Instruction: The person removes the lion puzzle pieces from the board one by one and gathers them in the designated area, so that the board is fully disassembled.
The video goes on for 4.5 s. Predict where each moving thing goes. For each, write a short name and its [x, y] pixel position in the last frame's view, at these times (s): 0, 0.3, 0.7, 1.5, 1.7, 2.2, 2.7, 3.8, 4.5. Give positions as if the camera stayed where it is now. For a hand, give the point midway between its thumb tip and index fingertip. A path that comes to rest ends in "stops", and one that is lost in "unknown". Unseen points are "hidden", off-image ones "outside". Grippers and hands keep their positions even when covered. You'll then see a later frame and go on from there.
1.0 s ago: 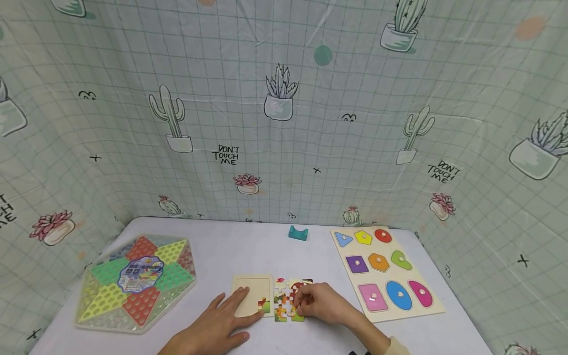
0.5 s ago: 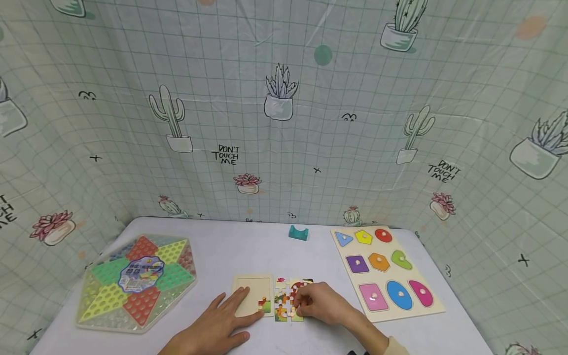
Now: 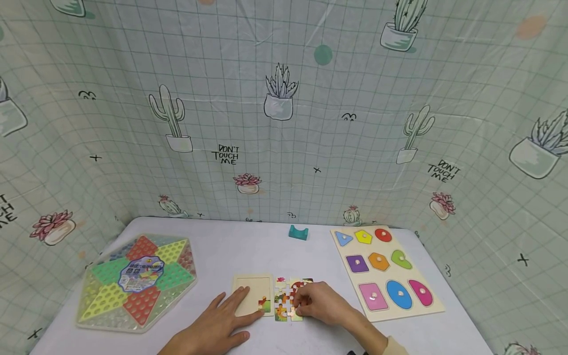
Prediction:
green corner puzzle piece with red-brown tail: [264, 305] [264, 305] [264, 305] [264, 306] [264, 306] [264, 306] [264, 306] [307, 310] [313, 314]
right hand: [297, 307] [298, 308] [298, 308] [267, 301] [267, 302] [266, 299] [267, 297] [308, 299] [312, 304]

